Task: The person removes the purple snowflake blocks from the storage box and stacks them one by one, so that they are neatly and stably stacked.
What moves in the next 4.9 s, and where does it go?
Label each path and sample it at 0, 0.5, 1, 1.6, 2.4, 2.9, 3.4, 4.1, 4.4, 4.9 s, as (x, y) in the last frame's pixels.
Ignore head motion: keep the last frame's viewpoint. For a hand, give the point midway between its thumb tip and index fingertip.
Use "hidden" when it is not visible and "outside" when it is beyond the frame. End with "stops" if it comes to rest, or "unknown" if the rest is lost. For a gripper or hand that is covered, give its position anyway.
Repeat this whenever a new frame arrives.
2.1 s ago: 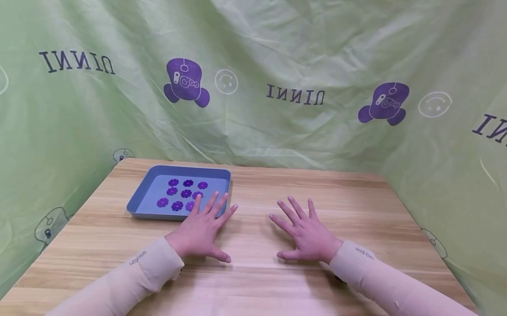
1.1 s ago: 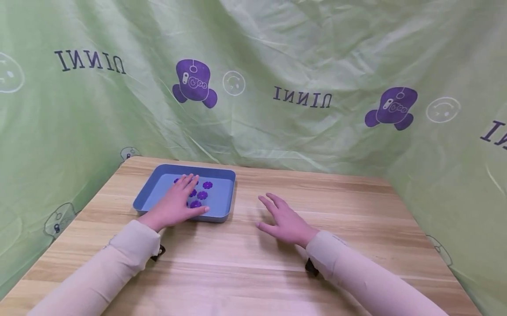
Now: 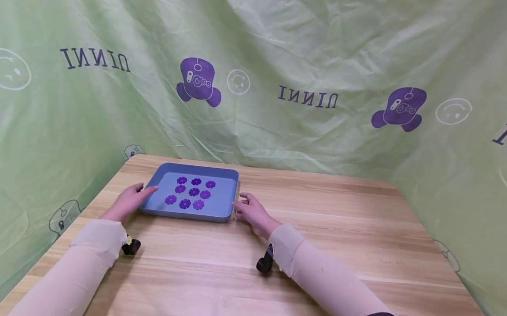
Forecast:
blue rectangular tray: (189, 191) (194, 195) (212, 201) (225, 212) (241, 218) stops
purple snowflake block: (211, 184) (211, 184) (211, 184) (211, 184) (211, 184) (211, 184) (211, 184) (246, 206) (248, 206) (257, 202)
left hand: (146, 184) (152, 194) (180, 199) (191, 213) (204, 222) stops
right hand: (235, 200) (239, 202) (256, 211) (273, 221) (289, 230) (288, 211) (260, 196) (253, 207) (254, 210) (263, 201)

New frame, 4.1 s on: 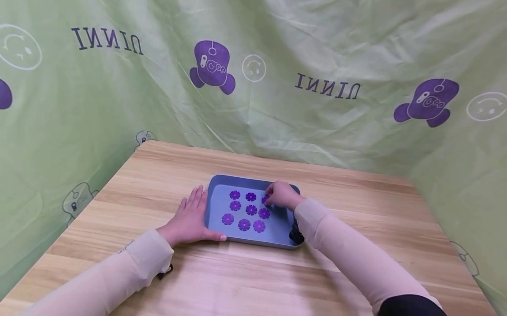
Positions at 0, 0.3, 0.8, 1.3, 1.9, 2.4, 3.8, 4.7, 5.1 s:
purple snowflake block: (265, 200) (267, 200) (277, 196) (304, 190) (327, 204) (335, 211) stops
right hand: (265, 201) (266, 204) (276, 195) (304, 190) (330, 203) (337, 211) (331, 205) (270, 208) (265, 215)

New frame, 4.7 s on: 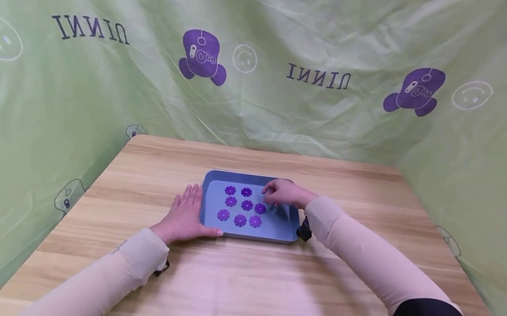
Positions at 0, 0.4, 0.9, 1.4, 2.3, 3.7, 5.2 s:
purple snowflake block: (260, 208) (259, 208) (259, 209) (264, 199) (291, 187) (326, 200) (325, 202)
right hand: (263, 200) (258, 206) (260, 211) (267, 196) (295, 186) (331, 200) (330, 201)

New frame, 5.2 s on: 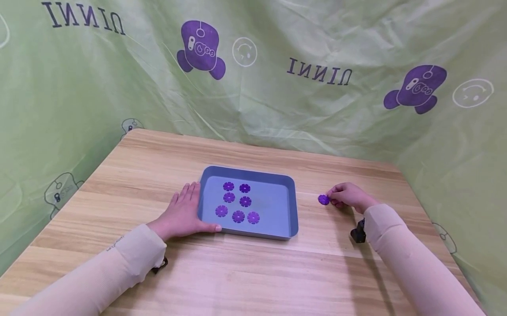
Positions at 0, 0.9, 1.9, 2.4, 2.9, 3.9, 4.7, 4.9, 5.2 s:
purple snowflake block: (253, 218) (253, 218) (253, 218) (253, 218) (253, 217) (255, 215) (266, 200) (273, 196) (282, 189)
right hand: (329, 199) (313, 187) (266, 202) (256, 215) (253, 218) (258, 214) (269, 198) (277, 194) (287, 188)

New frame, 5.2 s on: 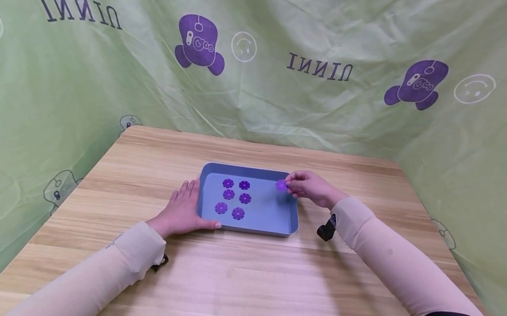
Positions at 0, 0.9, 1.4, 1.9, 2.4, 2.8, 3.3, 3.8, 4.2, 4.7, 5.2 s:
purple snowflake block: (282, 186) (320, 186) (326, 192) stops
right hand: (287, 185) (324, 187) (329, 193) (329, 194) (330, 194) (331, 194) (330, 194) (328, 189) (303, 179) (271, 173) (252, 176)

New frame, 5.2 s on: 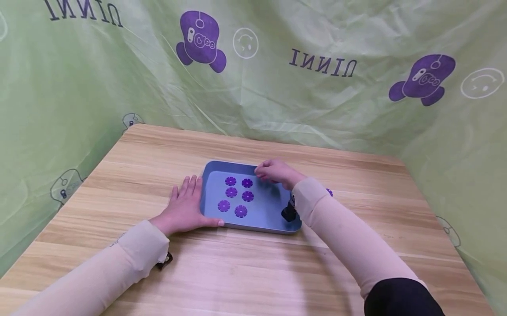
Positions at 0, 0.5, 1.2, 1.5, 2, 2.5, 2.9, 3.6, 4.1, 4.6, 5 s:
dark purple snowflake block: (247, 183) (247, 183) (247, 183) (250, 184) (250, 184) (262, 173) (272, 172) (292, 173) (307, 174) (320, 180) (328, 186)
right hand: (255, 174) (249, 180) (247, 186) (250, 185) (253, 183) (266, 172) (278, 171) (296, 173) (311, 176) (324, 181) (333, 188)

